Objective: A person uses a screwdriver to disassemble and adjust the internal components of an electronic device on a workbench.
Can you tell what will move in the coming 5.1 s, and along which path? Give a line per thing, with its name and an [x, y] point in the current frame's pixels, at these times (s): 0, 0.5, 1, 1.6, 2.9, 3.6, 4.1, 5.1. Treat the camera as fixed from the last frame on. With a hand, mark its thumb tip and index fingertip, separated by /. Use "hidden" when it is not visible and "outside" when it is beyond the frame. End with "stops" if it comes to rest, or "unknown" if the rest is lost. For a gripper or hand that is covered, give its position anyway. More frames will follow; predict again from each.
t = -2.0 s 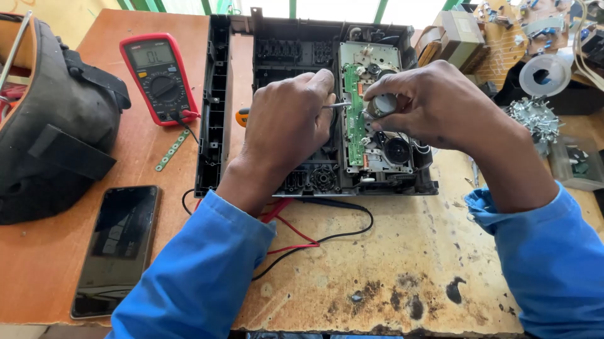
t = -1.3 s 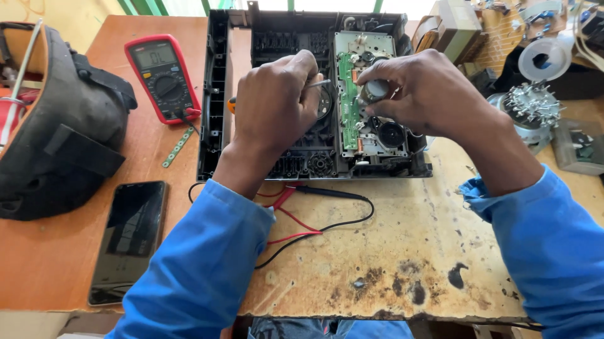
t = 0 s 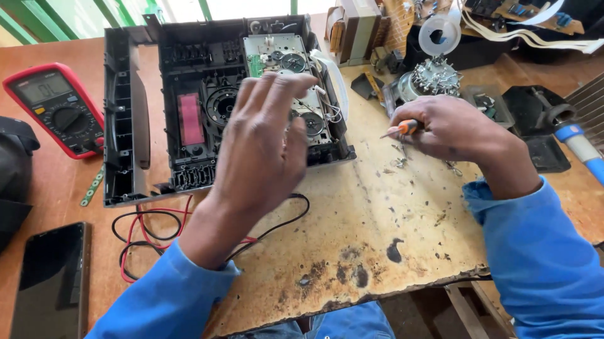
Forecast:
orange and black screwdriver: [408, 128] [406, 143] [414, 123] [344, 105] [359, 106] [346, 144] [347, 136] [344, 134]
left hand: [294, 118]/[310, 83] [254, 139]/[271, 94] [263, 145]/[272, 103] [265, 150]/[264, 93] [267, 146]/[267, 92] [266, 148]/[266, 93] [265, 147]/[267, 94] [258, 150]/[265, 95]
right hand: [395, 135]/[392, 134] [430, 139]/[401, 147] [395, 130]/[394, 128] [325, 126]/[327, 124] [344, 131]/[339, 143] [343, 157]/[352, 156] [344, 146]/[344, 143] [341, 145]/[354, 142]

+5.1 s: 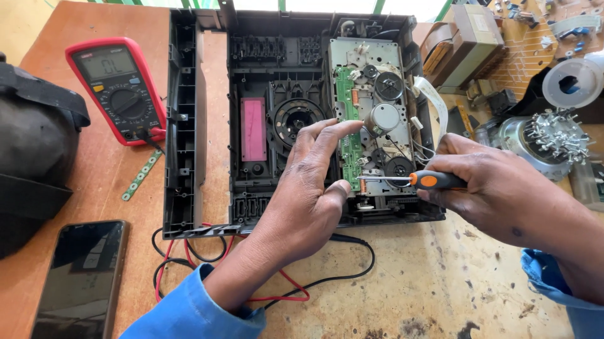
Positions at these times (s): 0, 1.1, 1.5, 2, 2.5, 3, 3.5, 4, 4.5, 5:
orange and black screwdriver: [428, 180] [435, 176] [428, 175] [419, 188] [433, 187] [447, 204] [473, 147] [460, 139] [454, 143] [467, 129]
left hand: [337, 191]/[361, 128] [334, 188]/[361, 127] [336, 183]/[361, 121] [334, 186]/[352, 125] [311, 177]/[325, 114] [312, 174]/[327, 116] [340, 169]/[334, 114] [345, 179]/[332, 111] [352, 176]/[332, 114] [330, 152]/[332, 113]
right hand: [422, 194]/[437, 192] [418, 196]/[427, 203] [419, 190]/[426, 197] [431, 202]/[427, 191] [438, 193]/[429, 178] [436, 197]/[424, 179] [438, 176]/[436, 177] [419, 158]/[423, 172] [417, 160]/[423, 174] [418, 147]/[418, 155]

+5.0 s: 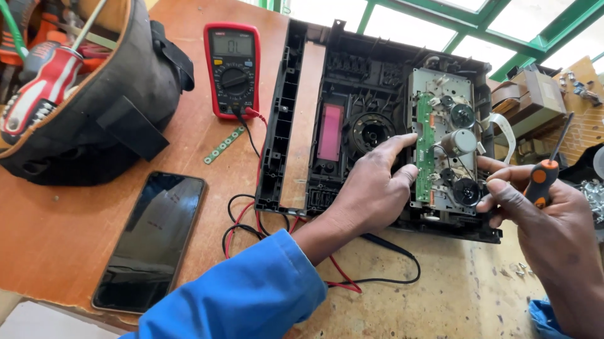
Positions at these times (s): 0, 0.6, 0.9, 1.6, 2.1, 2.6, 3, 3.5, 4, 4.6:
orange and black screwdriver: [543, 176] [553, 173] [549, 174] [536, 173] [531, 175] [535, 188] [470, 206] [448, 195] [435, 188] [436, 189]
left hand: [414, 166]/[416, 134] [421, 171]/[424, 132] [421, 175]/[420, 134] [421, 174]/[417, 131] [432, 123]/[435, 88] [432, 130]/[433, 93] [403, 161]/[439, 139] [389, 196]/[423, 179] [413, 205]/[421, 175] [423, 205]/[426, 172]
right hand: [491, 181]/[486, 188] [498, 175]/[496, 181] [497, 177]/[493, 179] [491, 178]/[485, 186] [493, 181]/[493, 193] [508, 182]/[506, 175] [445, 214]/[447, 203] [425, 210]/[436, 206] [421, 205]/[440, 203] [422, 204]/[437, 208]

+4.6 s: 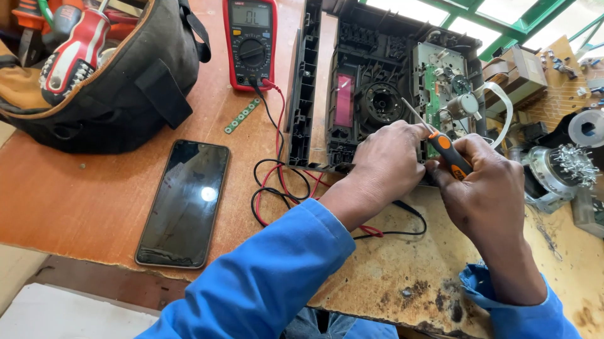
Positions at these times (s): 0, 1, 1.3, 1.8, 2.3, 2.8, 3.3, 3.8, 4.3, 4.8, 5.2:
orange and black screwdriver: [446, 149] [442, 147] [436, 142] [437, 140] [434, 140] [435, 140] [458, 137] [475, 148] [474, 205] [468, 204] [477, 209]
left hand: [433, 165]/[434, 137] [429, 163]/[430, 134] [425, 162]/[426, 129] [425, 162]/[428, 133] [420, 163]/[427, 124] [419, 163]/[428, 125] [420, 163]/[430, 136] [396, 163]/[430, 138] [405, 165]/[429, 138] stops
right hand: [433, 163]/[446, 167] [429, 166]/[444, 167] [429, 168]/[441, 165] [426, 162]/[439, 162] [421, 162]/[439, 158] [419, 159]/[445, 160] [428, 158]/[446, 164] [469, 152]/[482, 153] [462, 194]/[482, 188] [453, 196]/[477, 189] [462, 203]/[485, 192]

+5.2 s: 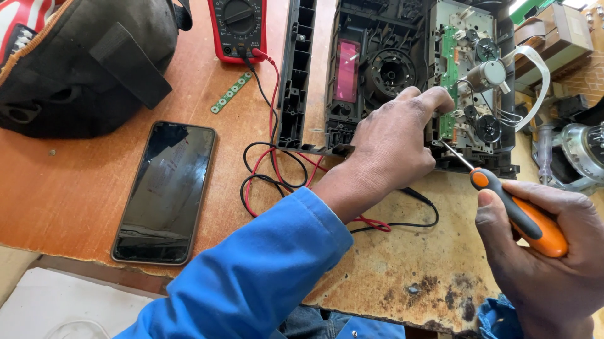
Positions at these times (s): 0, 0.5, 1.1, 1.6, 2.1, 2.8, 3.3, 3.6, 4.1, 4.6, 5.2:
orange and black screwdriver: [502, 201] [511, 192] [565, 118] [500, 124] [479, 141] [472, 145] [459, 140] [455, 142] [448, 144] [450, 144] [493, 145]
left hand: [416, 153]/[448, 114] [439, 136]/[444, 135] [470, 110]/[460, 126] [459, 113]/[460, 101] [439, 105]/[443, 106] [412, 112]/[421, 111] [414, 116]/[415, 112] [415, 117]/[415, 114] [416, 119]/[416, 112] [413, 121]/[420, 113] [418, 117]/[423, 109]
right hand: [484, 194]/[514, 181] [491, 187]/[524, 174] [539, 130]/[592, 114] [461, 130]/[468, 114] [458, 134]/[460, 121] [443, 151]/[456, 160] [433, 149]/[463, 167] [428, 148]/[459, 170] [432, 150]/[461, 177] [434, 142]/[460, 173] [481, 161]/[514, 137]

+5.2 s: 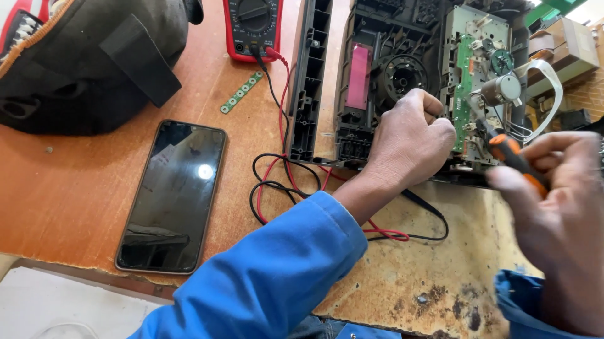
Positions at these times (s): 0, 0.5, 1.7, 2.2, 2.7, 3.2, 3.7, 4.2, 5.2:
orange and black screwdriver: [511, 157] [544, 161] [530, 155] [536, 148] [539, 148] [541, 138] [534, 139] [530, 146] [535, 147]
left hand: [438, 126]/[441, 117] [443, 124]/[449, 119] [450, 125]/[449, 123] [448, 126]/[450, 126] [442, 126]/[447, 125] [441, 129]/[445, 130] [429, 149]/[447, 135] [439, 158]/[443, 160] [424, 158]/[442, 153]
right hand: [497, 173]/[532, 150] [555, 162]/[582, 143] [521, 154]/[537, 143] [514, 140]/[556, 121] [545, 122]/[557, 131] [570, 154]/[553, 107] [554, 127]/[558, 110] [541, 124]/[546, 131] [553, 138]/[562, 106]

